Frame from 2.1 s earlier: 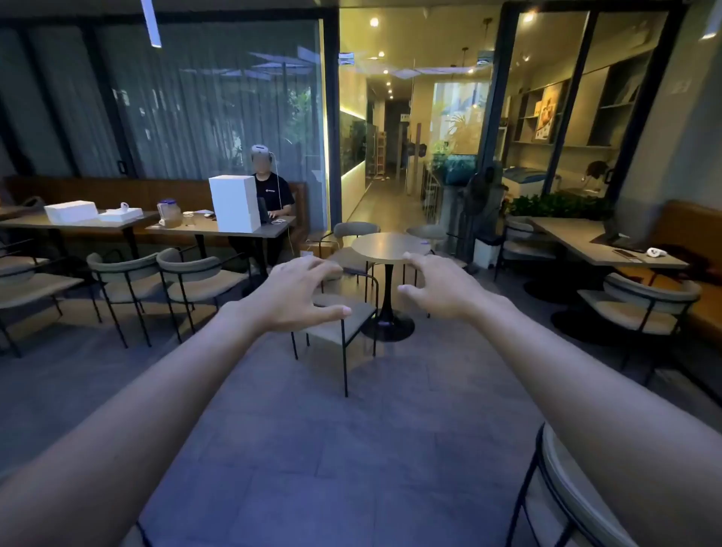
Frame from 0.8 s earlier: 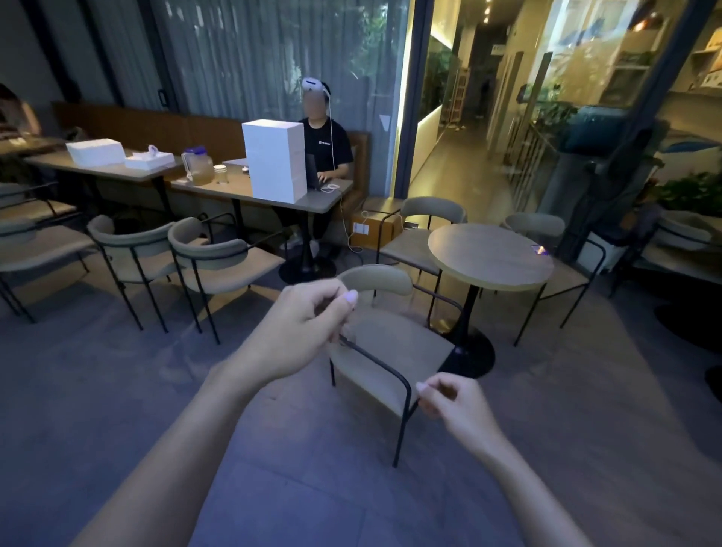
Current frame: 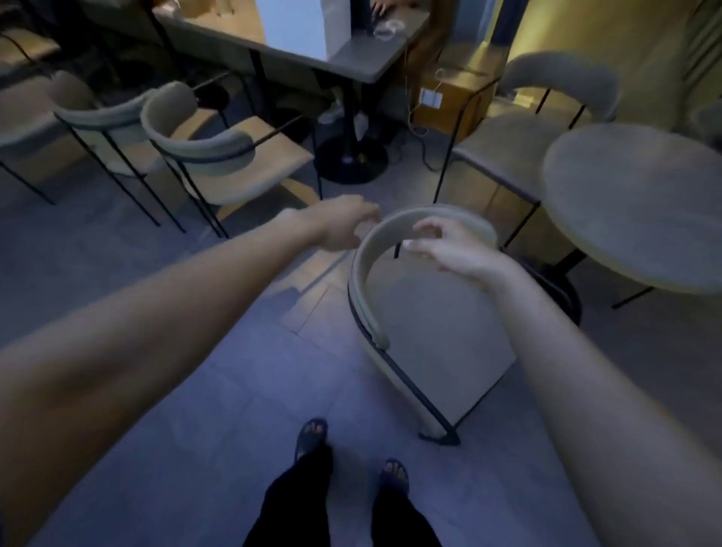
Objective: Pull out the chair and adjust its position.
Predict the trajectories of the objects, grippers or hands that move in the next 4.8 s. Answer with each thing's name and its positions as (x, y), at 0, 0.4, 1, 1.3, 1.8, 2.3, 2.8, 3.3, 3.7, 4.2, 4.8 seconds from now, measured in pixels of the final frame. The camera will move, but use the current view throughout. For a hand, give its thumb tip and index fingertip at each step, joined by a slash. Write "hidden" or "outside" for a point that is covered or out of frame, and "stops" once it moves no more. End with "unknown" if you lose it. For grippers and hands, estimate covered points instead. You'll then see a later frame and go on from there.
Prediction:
grey padded armchair with black frame: (434, 321) (447, 309) (448, 311) (446, 321) (455, 358) (482, 394) (517, 422) (509, 429) (498, 413) (485, 413) (509, 385)
left hand: (360, 241)/(377, 221) (370, 225)/(393, 218) (367, 243)/(381, 236) (359, 252)/(382, 240) (356, 341)/(372, 311) (405, 470)/(401, 408) outside/(471, 520) (443, 503)/(437, 443) (438, 515)/(430, 457) outside/(434, 507) (508, 512)/(483, 471)
right hand: (401, 241)/(409, 227) (352, 253)/(370, 248) (354, 275)/(365, 261) (352, 292)/(363, 275) (368, 375)/(373, 339) (433, 489)/(425, 455) outside/(495, 545) (444, 504)/(462, 504) (441, 521)/(462, 520) outside (510, 518)/(532, 513)

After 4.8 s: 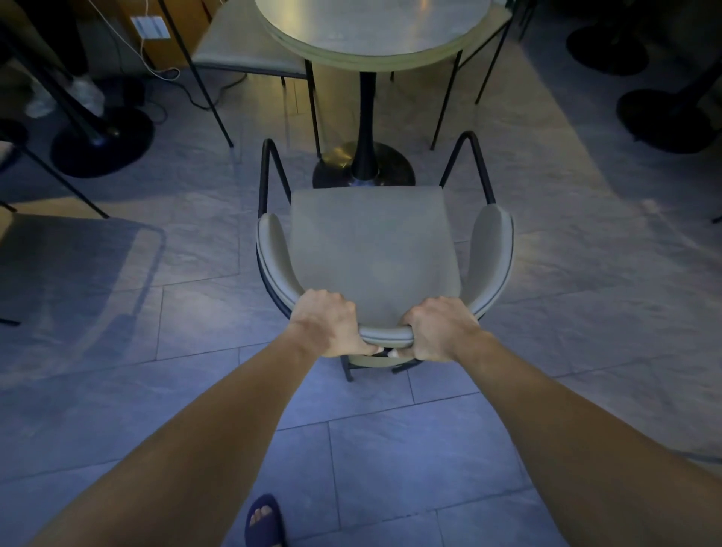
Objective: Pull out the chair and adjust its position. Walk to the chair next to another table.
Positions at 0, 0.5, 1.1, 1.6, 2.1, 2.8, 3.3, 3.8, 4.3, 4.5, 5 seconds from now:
grey padded armchair with black frame: (376, 257) (374, 242) (373, 220) (372, 208) (372, 209) (354, 222) stops
left hand: (382, 347)/(340, 328) (386, 313)/(348, 295) (393, 275)/(352, 263) (394, 251)/(353, 240) (397, 240)/(354, 229) outside outside outside outside outside outside
right hand: (389, 350)/(410, 332) (394, 317)/(413, 300) (400, 279)/(419, 266) (400, 255)/(419, 243) (401, 243)/(417, 234) outside outside outside outside outside outside

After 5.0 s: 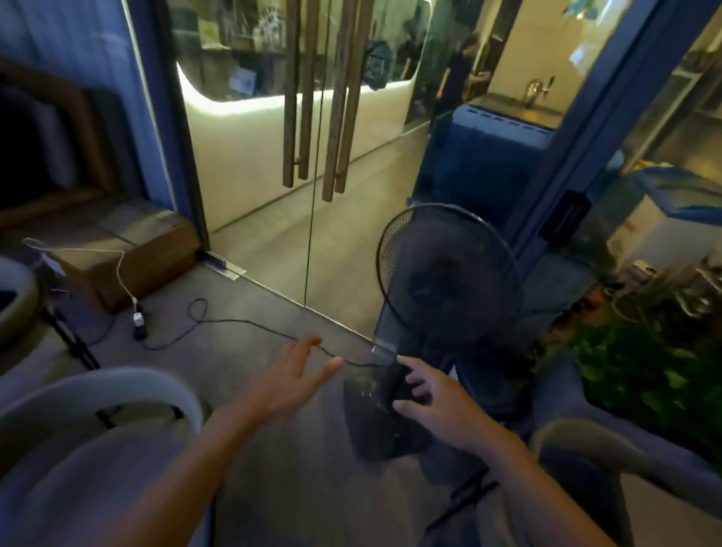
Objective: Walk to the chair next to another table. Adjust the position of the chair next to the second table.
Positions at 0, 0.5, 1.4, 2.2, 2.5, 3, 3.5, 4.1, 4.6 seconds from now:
grey padded armchair with black frame: (102, 474) (102, 474) (102, 474) (106, 481) (114, 490) (129, 482) (140, 495) outside outside
left hand: (341, 353)/(322, 336) (271, 211)/(246, 211) (3, 293)/outside (124, 343)/(101, 389) (134, 371)/(111, 396) (164, 368)/(151, 372) (219, 399)/(208, 400) (235, 529)/outside outside
right hand: (393, 401)/(394, 354) (295, 242)/(286, 222) (18, 270)/outside (97, 382)/(100, 395) (98, 387)/(99, 397) (126, 377)/(130, 380) (207, 386)/(199, 403) (254, 443)/(238, 467) (237, 474)/(211, 498)

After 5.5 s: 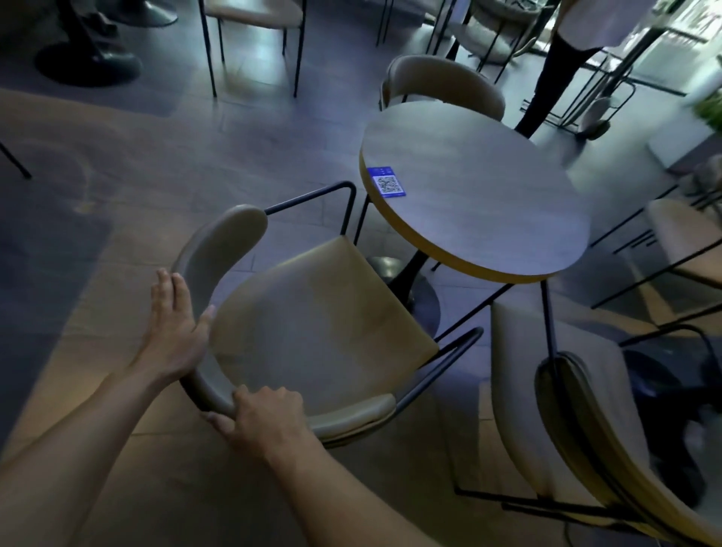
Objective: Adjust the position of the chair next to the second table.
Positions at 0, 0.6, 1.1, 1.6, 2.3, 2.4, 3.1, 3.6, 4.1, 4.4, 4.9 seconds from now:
grey padded armchair with black frame: (575, 400) (575, 400) (575, 400) (575, 393) (532, 398) (533, 397) (566, 352) (574, 338) (569, 327) (569, 329) (552, 312)
left hand: (215, 307)/(176, 275) (324, 315)/(297, 268) outside/(719, 311) outside outside/(701, 474) outside/(698, 477) outside outside outside outside outside
right hand: (208, 410)/(248, 401) (318, 365)/(334, 377) outside/(699, 429) outside outside outside outside outside outside outside outside

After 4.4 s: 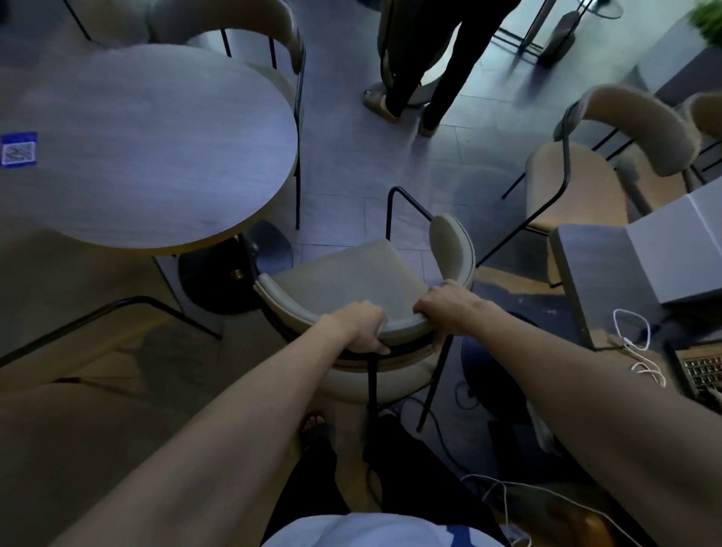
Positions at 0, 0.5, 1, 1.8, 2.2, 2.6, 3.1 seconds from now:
grey padded armchair with black frame: (355, 293) (337, 276) (313, 275) (354, 312) (359, 330) (331, 298) (321, 287)
left hand: (389, 350)/(369, 336) (378, 298)/(362, 285) (379, 288)/(358, 281) (452, 372)/(444, 344) (461, 399)/(455, 360) (421, 357)/(417, 323) (412, 335)/(411, 314)
right hand: (433, 345)/(422, 320) (417, 280)/(400, 261) (400, 252)/(390, 245) (479, 321)/(467, 319) (486, 351)/(471, 342) (442, 317)/(436, 317) (436, 293)/(424, 295)

